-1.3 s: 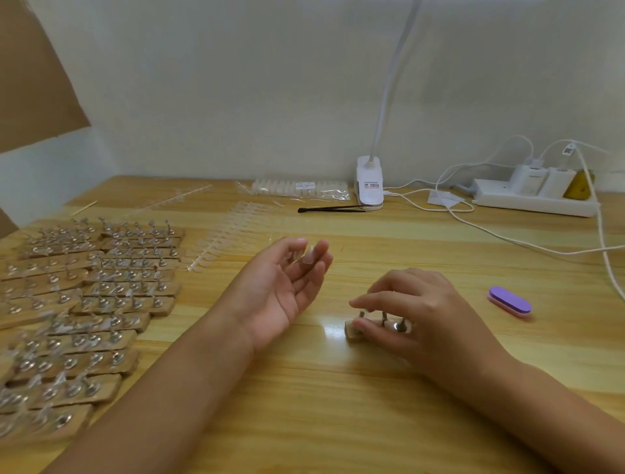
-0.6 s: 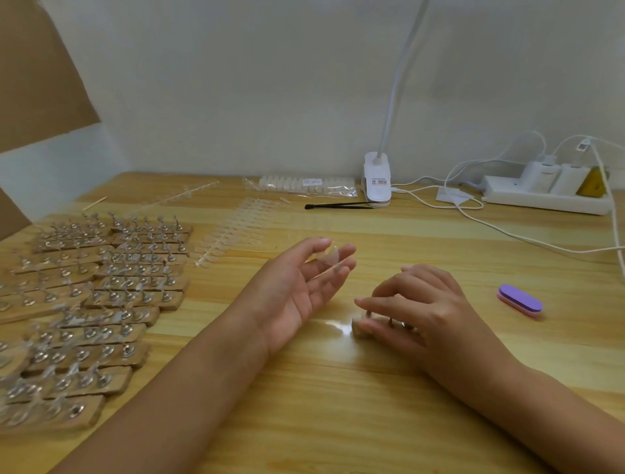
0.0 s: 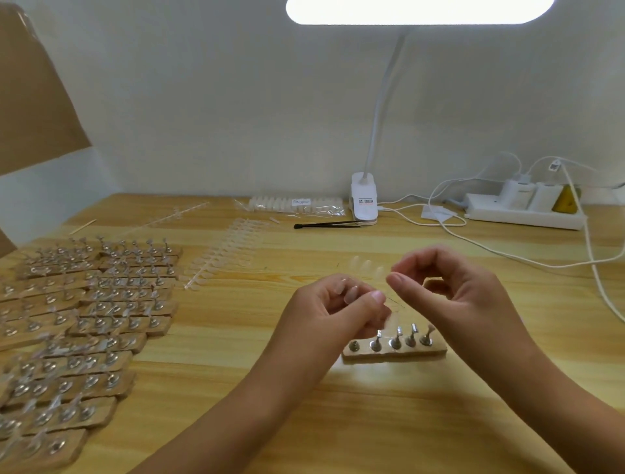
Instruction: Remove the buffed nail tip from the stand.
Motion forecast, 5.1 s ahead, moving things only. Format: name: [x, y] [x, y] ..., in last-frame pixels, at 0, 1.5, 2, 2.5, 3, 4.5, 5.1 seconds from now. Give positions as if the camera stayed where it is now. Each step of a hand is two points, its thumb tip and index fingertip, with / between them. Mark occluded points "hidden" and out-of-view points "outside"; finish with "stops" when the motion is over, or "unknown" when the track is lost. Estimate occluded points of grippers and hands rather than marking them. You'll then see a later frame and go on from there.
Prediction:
short clear strip of nail tips: [369, 288] [347, 273] [327, 268] [332, 270] [380, 299] [357, 272] [347, 267]
left hand: [378, 295]/[382, 304] [353, 274]/[354, 280] [331, 263]/[336, 268] [333, 265]/[339, 270] [379, 296]/[397, 307] [351, 267]/[379, 277] [339, 259]/[366, 266]
right hand: [395, 285]/[393, 275] [392, 310]/[389, 295] [373, 352]/[374, 336] [373, 354]/[373, 336] [401, 292]/[407, 287] [406, 312]/[397, 292] [400, 346]/[403, 338]

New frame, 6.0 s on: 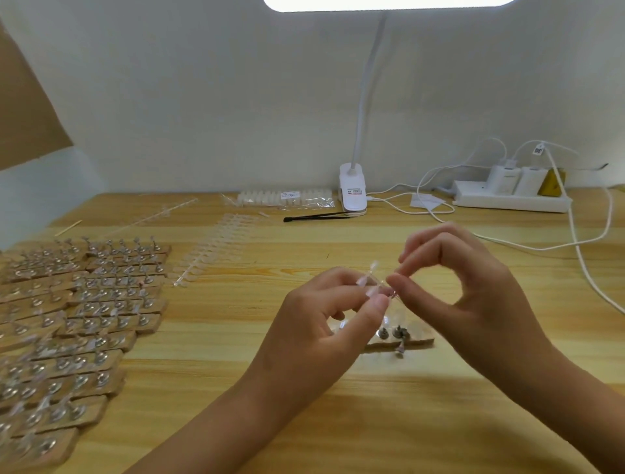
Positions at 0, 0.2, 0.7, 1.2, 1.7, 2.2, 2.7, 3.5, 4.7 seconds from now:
short clear strip of nail tips: [376, 283] [378, 279] [362, 269] [367, 269] [364, 265] [371, 272] [349, 261] [337, 257] [386, 291]
left hand: [386, 296]/[397, 302] [379, 296]/[404, 289] [352, 278]/[385, 280] [354, 273]/[377, 276] [350, 266]/[381, 268] [358, 272]/[387, 277] [338, 258]/[372, 270] [327, 259]/[359, 265] [382, 290]/[401, 290]
right hand: [390, 281]/[397, 279] [386, 276]/[397, 280] [402, 276]/[395, 264] [396, 291]/[386, 268] [391, 284]/[384, 271] [399, 279]/[385, 269] [399, 305]/[393, 283] [395, 326]/[401, 320] [423, 269]/[411, 266]

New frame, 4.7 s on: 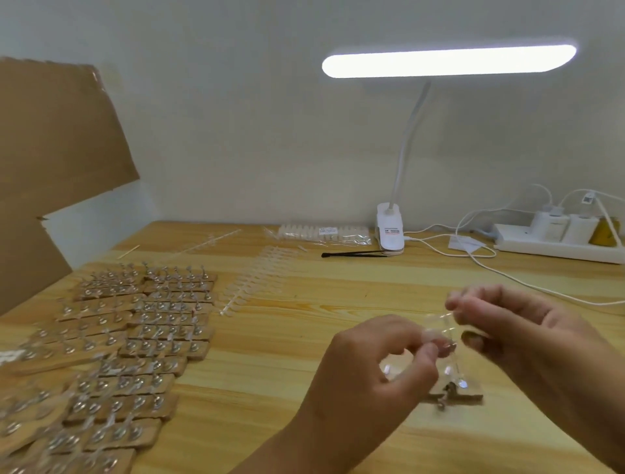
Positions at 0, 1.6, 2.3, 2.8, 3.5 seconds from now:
short clear strip of nail tips: [437, 342] [326, 330] stops
metal nail tip holder peg: [442, 400] hidden [481, 328] [477, 339] [501, 364]
left hand: [436, 342]/[455, 343] [425, 374]/[448, 376] [488, 336]/[498, 323] [488, 349]/[472, 316] [507, 377]/[498, 337]
right hand: [484, 329]/[464, 320] [501, 281]/[493, 257] [521, 334]/[503, 313] [518, 374]/[504, 349] [510, 378]/[497, 356]

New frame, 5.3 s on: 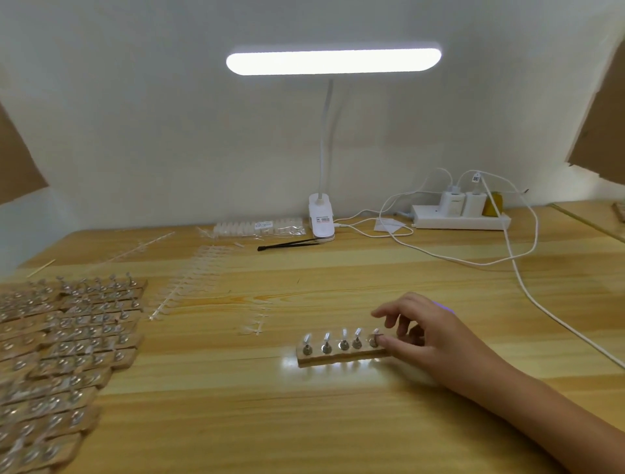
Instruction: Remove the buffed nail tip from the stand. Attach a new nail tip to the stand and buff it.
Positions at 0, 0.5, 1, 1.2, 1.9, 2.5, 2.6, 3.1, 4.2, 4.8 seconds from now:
wooden nail stand: [344, 352] [344, 352] [344, 352] [344, 352] [366, 375] [359, 401] [360, 402] [368, 404] stops
pink and purple nail buffer: [444, 308] [444, 308] [444, 308] [431, 307] [413, 278] [403, 286] [403, 286] [399, 289] [380, 318] [380, 326]
metal nail tip holder peg: [375, 338] [374, 339] [374, 339] [374, 339] [378, 335] [372, 369] [373, 372] [363, 315] [369, 325] [368, 324]
right hand: [376, 340]/[370, 320] [571, 282]/[554, 270] [479, 309]/[467, 285] [413, 306]/[401, 284] [421, 282]/[398, 261] [418, 299]/[389, 269] [418, 298]/[389, 269] [407, 290]/[380, 273] [382, 323]/[371, 305] [376, 332]/[369, 310]

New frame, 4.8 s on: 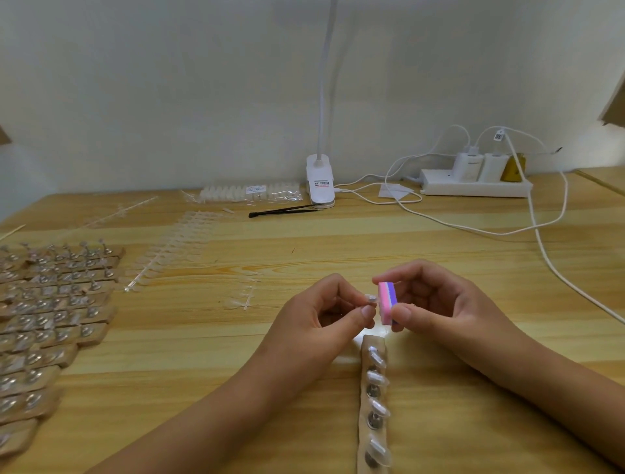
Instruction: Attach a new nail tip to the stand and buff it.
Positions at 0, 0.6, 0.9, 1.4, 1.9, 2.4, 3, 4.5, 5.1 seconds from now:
pink and purple nail buffer: [387, 302] [386, 290] [392, 290] [392, 283] [386, 290] [384, 292] [386, 313] hidden hidden
metal nail tip holder peg: [372, 300] [372, 301] [375, 298] [376, 296] [373, 297] [371, 300] [369, 302] [377, 313] [376, 307]
left hand: [374, 310]/[372, 316] [370, 307]/[377, 309] [373, 308]/[379, 303] [371, 307]/[372, 309] [370, 307]/[370, 306] [363, 307]/[366, 306] [362, 310]/[369, 308] [370, 320]/[376, 321] [366, 315]/[378, 307]
right hand: [382, 310]/[374, 283] [387, 299]/[377, 270] [391, 304]/[384, 271] [393, 297]/[386, 265] [389, 305]/[382, 270] [390, 312]/[378, 273] [393, 313]/[379, 287] [383, 321]/[377, 301] [392, 314]/[377, 295]

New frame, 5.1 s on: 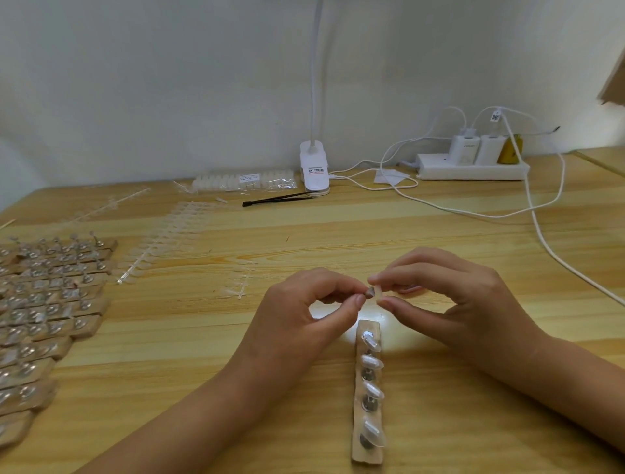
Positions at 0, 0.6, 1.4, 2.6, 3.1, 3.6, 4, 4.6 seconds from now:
pink and purple nail buffer: hidden hidden hidden [411, 282] [402, 265] [387, 278] [384, 284] [386, 292]
metal nail tip holder peg: [370, 292] [373, 297] [373, 297] [403, 304] [349, 268] [360, 277] [368, 287] [369, 289]
left hand: [360, 300]/[372, 292] [365, 304]/[374, 300] [362, 305]/[371, 301] [388, 305]/[406, 304] [349, 275]/[357, 267] [358, 288]/[358, 284] [364, 296]/[365, 294] [365, 297]/[367, 294]
right hand: [386, 298]/[371, 280] [381, 302]/[370, 282] [380, 303]/[370, 282] [423, 241]/[410, 254] [399, 274]/[386, 264] [397, 267]/[373, 257] [390, 275]/[373, 264] [392, 282]/[372, 272]

